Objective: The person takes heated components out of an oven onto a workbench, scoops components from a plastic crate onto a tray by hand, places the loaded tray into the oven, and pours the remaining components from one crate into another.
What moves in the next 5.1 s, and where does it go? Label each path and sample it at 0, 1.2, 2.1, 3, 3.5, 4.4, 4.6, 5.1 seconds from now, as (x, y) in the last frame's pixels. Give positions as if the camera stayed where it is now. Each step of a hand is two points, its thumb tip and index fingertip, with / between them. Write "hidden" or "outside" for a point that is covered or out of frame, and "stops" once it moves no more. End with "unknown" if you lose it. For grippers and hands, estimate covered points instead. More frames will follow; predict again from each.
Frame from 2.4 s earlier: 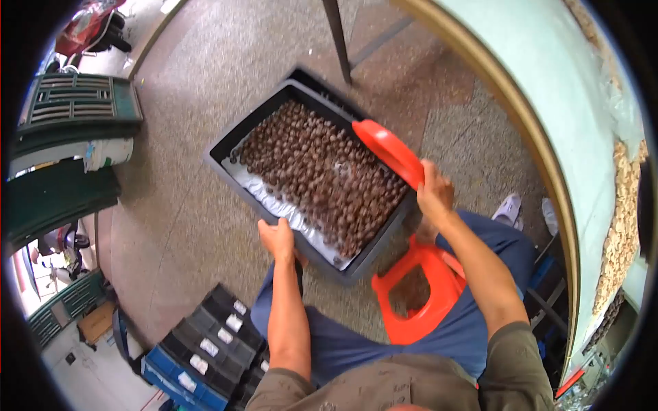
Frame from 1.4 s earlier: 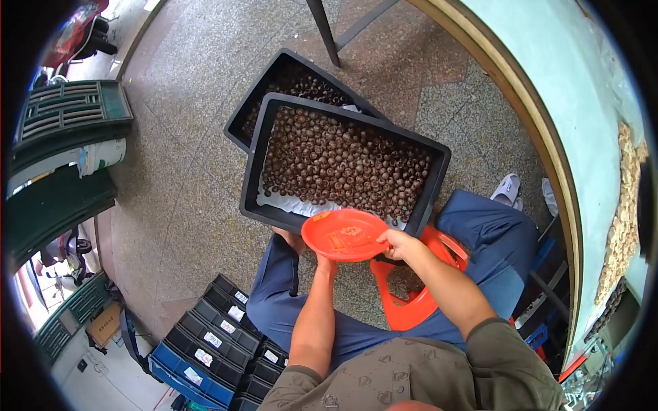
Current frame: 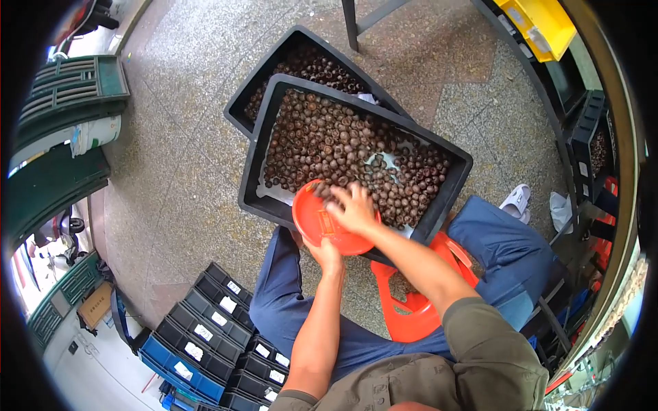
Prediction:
round red plastic tray: (334, 220) (336, 210) (413, 370) (463, 404) (456, 403) outside outside outside
batch of round brown components: (329, 192) (339, 207) (419, 368) (467, 402) (461, 400) outside stops
left hand: (327, 237)/(305, 224) (328, 245)/(314, 221) (357, 382)/(360, 352) (399, 410)/(417, 386) outside/(410, 392) outside/(526, 410) outside/(530, 408) outside
right hand: (332, 204)/(337, 183) (359, 219)/(362, 192) (483, 363)/(495, 348) (529, 388)/(534, 387) (533, 374)/(535, 362) outside outside/(549, 410) outside/(559, 405)

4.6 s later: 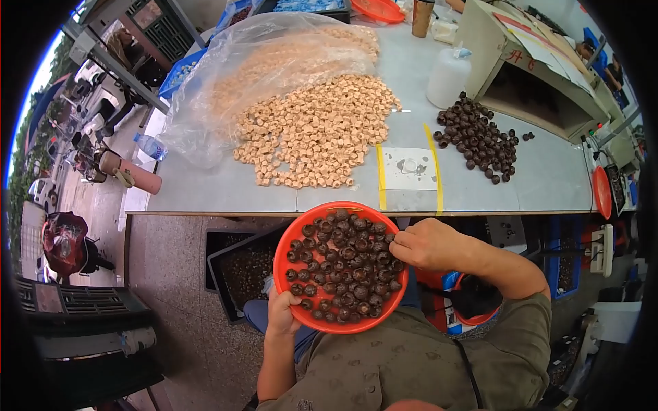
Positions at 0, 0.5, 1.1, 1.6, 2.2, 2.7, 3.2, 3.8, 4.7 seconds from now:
round red plastic tray: (340, 267) (335, 267) (490, 240) (544, 107) (556, 128) (461, 187) (285, 299) (290, 291) (287, 285)
batch of round brown components: (344, 265) (339, 266) (494, 241) (542, 99) hidden hidden hidden hidden hidden
left hand: (297, 300)/(299, 267) (291, 303)/(291, 268) (433, 228)/(432, 205) (381, 206)/(370, 184) (328, 246)/(319, 223) (241, 302)/(235, 298) (247, 313)/(250, 318) (271, 291)/(263, 292) (278, 299)/(274, 297)
right hand: (408, 254)/(400, 247) (439, 244)/(430, 228) (541, 254)/(526, 240) (571, 116)/(565, 120) (573, 131)/(579, 140) (505, 204)/(499, 181) (302, 286)/(299, 287) (313, 289)/(312, 291) (275, 245)/(279, 234)

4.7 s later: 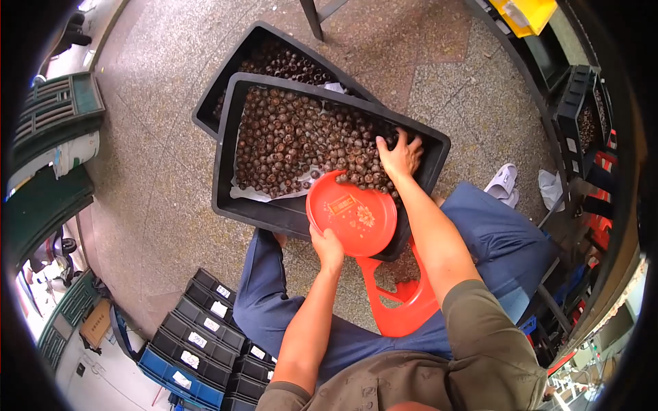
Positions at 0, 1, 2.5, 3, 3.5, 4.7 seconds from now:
round red plastic tray: (352, 214) (350, 218) outside (563, 396) (614, 328) (396, 275)
batch of round brown components: hidden (344, 192) (520, 409) (566, 396) (623, 310) hidden
left hand: (326, 229)/(316, 215) (328, 240)/(319, 229) outside unknown
right hand: (379, 141)/(396, 129) (340, 173)/(336, 154) (538, 402)/(544, 381) outside/(558, 408) unknown

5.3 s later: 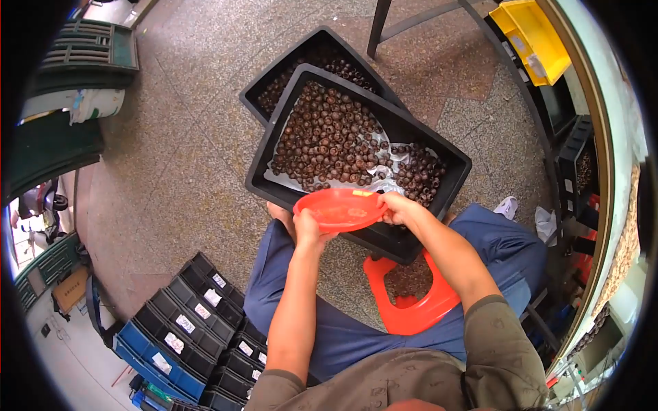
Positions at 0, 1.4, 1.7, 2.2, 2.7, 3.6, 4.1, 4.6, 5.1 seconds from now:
round red plastic tray: (340, 210) (333, 179) (332, 178) (331, 176) (359, 203) (548, 406) (582, 364) (591, 348) (573, 376)
batch of round brown components: hidden (316, 164) (329, 166) (321, 171) (358, 194) (551, 404) (586, 365) hidden hidden
left hand: (315, 210)/(321, 202) (316, 206)/(305, 198) (317, 206)/(303, 199) (324, 203)/(307, 186) (337, 240)/(323, 214) (564, 390)/(584, 370) (593, 335)/(614, 325) (592, 332)/(613, 319) (584, 347)/(603, 338)
right hand: (377, 203)/(375, 204) (312, 174)/(308, 153) (329, 122)/(332, 101) (320, 188)/(316, 163) (410, 186)/(397, 183) outside (578, 383)/(578, 379) (582, 367)/(580, 367) (558, 397)/(560, 393)

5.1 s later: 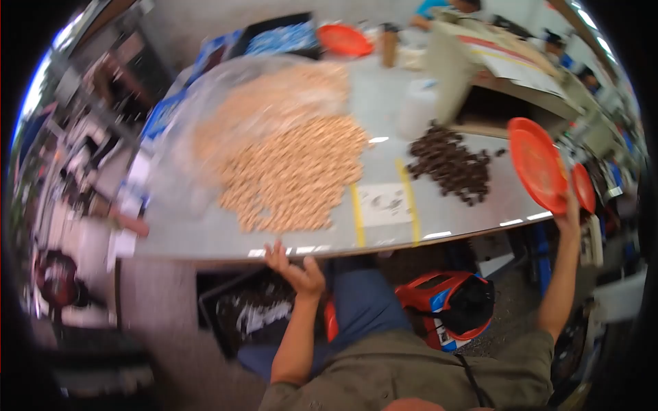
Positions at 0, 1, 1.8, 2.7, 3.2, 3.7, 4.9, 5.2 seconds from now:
round red plastic tray: (539, 165) (250, 308) (244, 285) (260, 287) (257, 282) (243, 297) (238, 291) (238, 291)
black plastic crate: (259, 312) (258, 308) (253, 309) (226, 308) (231, 304) (223, 323) (226, 346) (204, 339)
white plastic liner sheet: (263, 315) (263, 315) (263, 315) (232, 306) (236, 302) (223, 320) (219, 345) (202, 335)
batch of round brown components: hidden (235, 312) (235, 312) (233, 300) (252, 292) (240, 311) (233, 330) (215, 327)
left hand: (307, 259)/(281, 247) (222, 351)/(211, 354) (241, 344)/(230, 354) (238, 340)/(236, 343) (233, 334)/(232, 338) (223, 359)/(224, 363) (228, 381)/(229, 386) (209, 362)/(211, 368)
right hand: (561, 190)/(559, 185) (269, 298)/(269, 290) (275, 282)/(263, 269) (287, 284)/(275, 272) (282, 282)/(271, 270) (268, 296)/(255, 286) (279, 325)/(284, 316) (273, 337)/(276, 324)

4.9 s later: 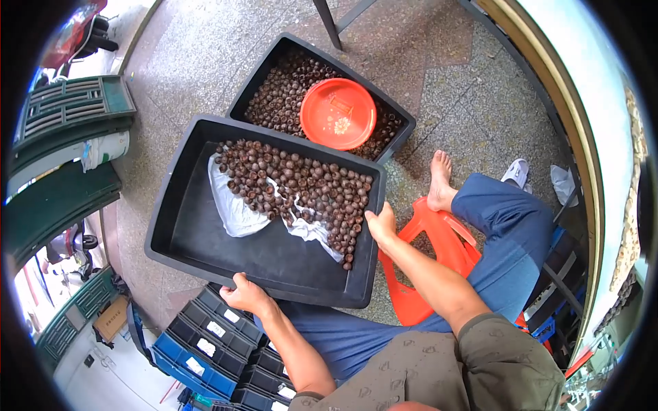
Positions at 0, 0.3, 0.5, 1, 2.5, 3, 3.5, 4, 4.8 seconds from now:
black plastic crate: (269, 211) (239, 188) (239, 180) (223, 169) (207, 165) (212, 170) (245, 230) (255, 205) (228, 186)
white plastic liner sheet: (262, 211) (245, 191) (242, 182) (271, 166) (343, 117) (403, 103) (403, 103) (403, 103) (303, 114)
batch of round brown components: (300, 185) (275, 171) (271, 152) (293, 133) (310, 126) stops
left hand: (238, 275)/(236, 282) (231, 258)/(228, 270) (236, 249)/(234, 264) (226, 213)/(220, 238) (216, 176)/(199, 211) (223, 171)/(197, 197) (181, 276)/(186, 294) (262, 280)/(258, 274) (239, 262)/(243, 251)
right hand: (366, 213)/(379, 203) (347, 227)/(359, 205) (343, 207)/(352, 185) (330, 192)/(337, 171) (325, 200)/(322, 184) (321, 215)/(323, 203) (353, 240)/(350, 236) (350, 230)/(353, 205) (335, 117)/(339, 112)

